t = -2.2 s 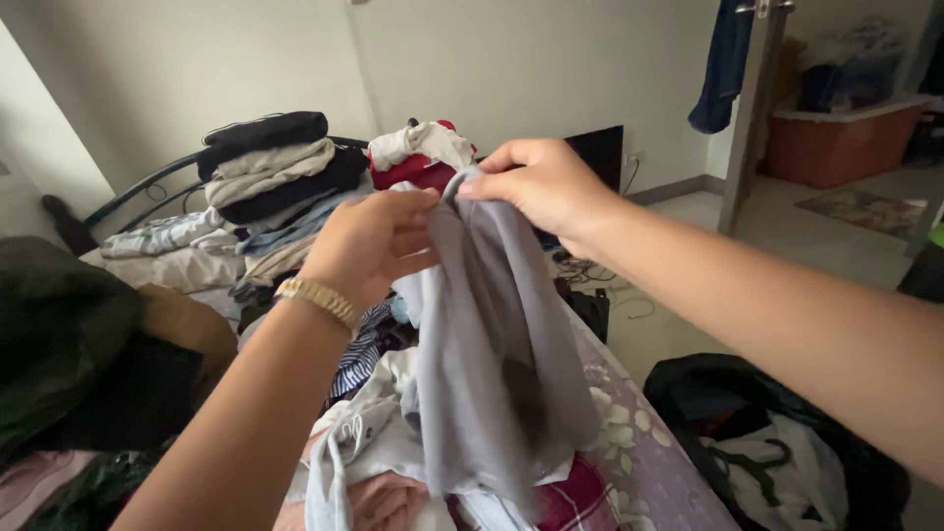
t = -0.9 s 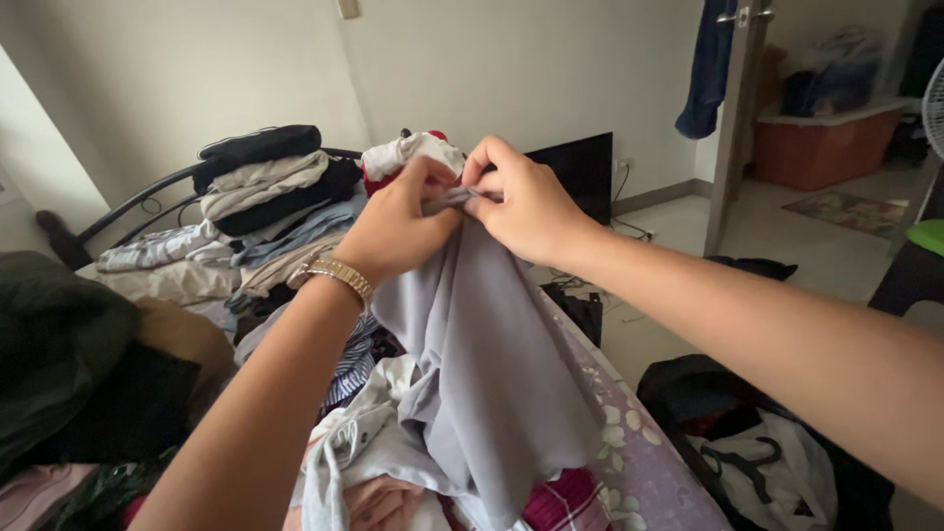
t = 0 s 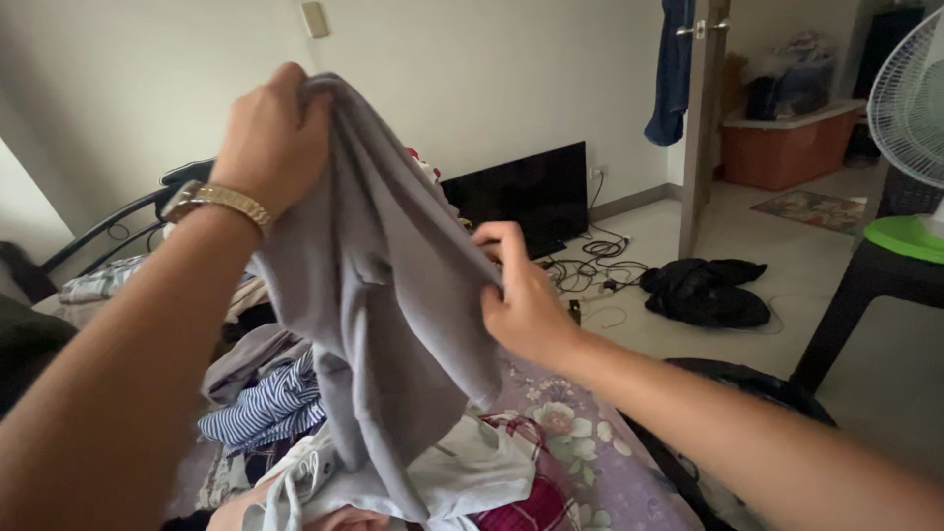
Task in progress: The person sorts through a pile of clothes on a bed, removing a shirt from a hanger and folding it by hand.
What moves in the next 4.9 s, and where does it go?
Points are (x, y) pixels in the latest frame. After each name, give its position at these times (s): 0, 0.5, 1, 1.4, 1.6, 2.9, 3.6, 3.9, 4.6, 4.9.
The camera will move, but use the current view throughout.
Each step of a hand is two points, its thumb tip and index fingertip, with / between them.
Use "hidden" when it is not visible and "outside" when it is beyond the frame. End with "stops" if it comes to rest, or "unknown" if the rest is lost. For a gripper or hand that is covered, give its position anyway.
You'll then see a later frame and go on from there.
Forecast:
gray shirt: (376, 288) (342, 305) (330, 294) (331, 311) (328, 316) (499, 239) (618, 271) (448, 328) (296, 454) (303, 467)
left hand: (322, 94)/(307, 105) (287, 115)/(263, 125) (263, 150)/(231, 142) (265, 168)/(234, 163) (264, 174)/(232, 166) (498, 97)/(447, 91) (586, 134)/(527, 163) (423, 218)/(387, 221) (197, 355)/(144, 370) (183, 368)/(152, 370)
right hand: (487, 289)/(482, 248) (468, 295)/(457, 267) (537, 216)/(510, 216) (536, 240)/(514, 231) (501, 245)/(493, 241) (722, 150)/(704, 141) (832, 104)/(839, 95) (607, 194)/(612, 198) (407, 340)/(417, 340) (405, 348)/(408, 348)

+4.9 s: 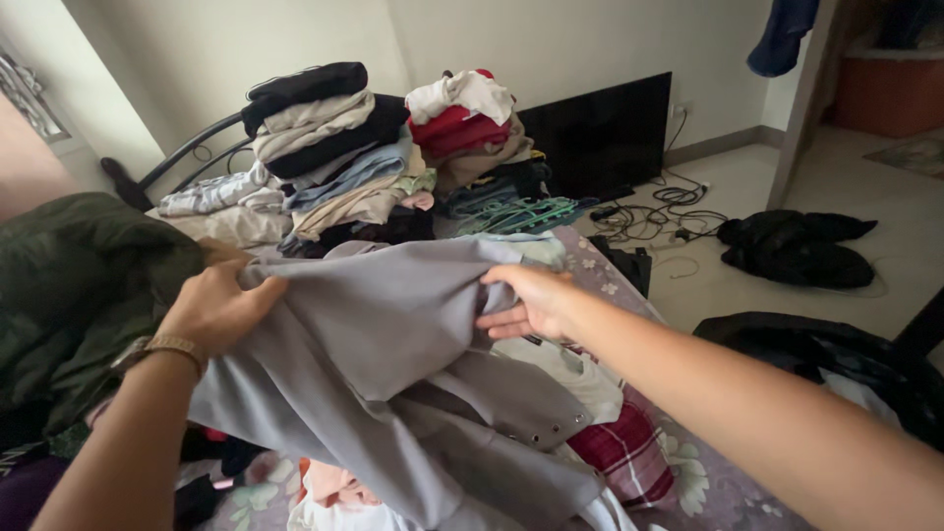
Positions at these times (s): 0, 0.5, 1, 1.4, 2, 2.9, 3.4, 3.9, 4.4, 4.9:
gray shirt: (386, 383) (385, 385) (381, 392) (350, 373) (344, 365) (317, 358) (331, 346) (333, 354) (337, 349) (415, 368)
left hand: (279, 281)/(251, 283) (291, 324)/(267, 310) (382, 259)/(387, 252) (317, 214)/(315, 213) (222, 200)/(218, 196) (142, 185)/(140, 181) (142, 194)/(137, 186) (122, 205)/(120, 187) (127, 219)/(119, 201) (361, 307)/(357, 297)
right hand: (487, 279)/(486, 281) (478, 250)/(476, 249) (382, 234)/(375, 206) (386, 448)/(404, 378) (407, 362)/(416, 343) (443, 371)/(436, 340) (482, 371)/(458, 339) (513, 363)/(488, 350) (535, 331)/(518, 302) (518, 345)/(497, 324)

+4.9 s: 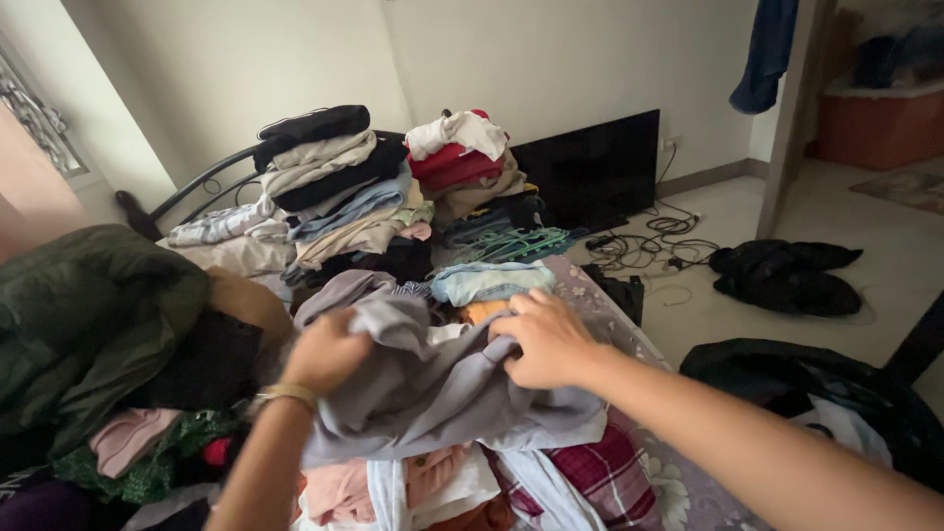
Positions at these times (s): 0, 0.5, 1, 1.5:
gray shirt: (420, 383) (447, 413) (457, 432) (461, 440)
left hand: (369, 326)/(364, 317) (404, 383)/(385, 389) (407, 386)/(381, 400) (397, 389)/(378, 403)
right hand: (517, 359)/(497, 340) (535, 380)/(532, 363) (566, 431)/(560, 407) (569, 411)/(560, 416)

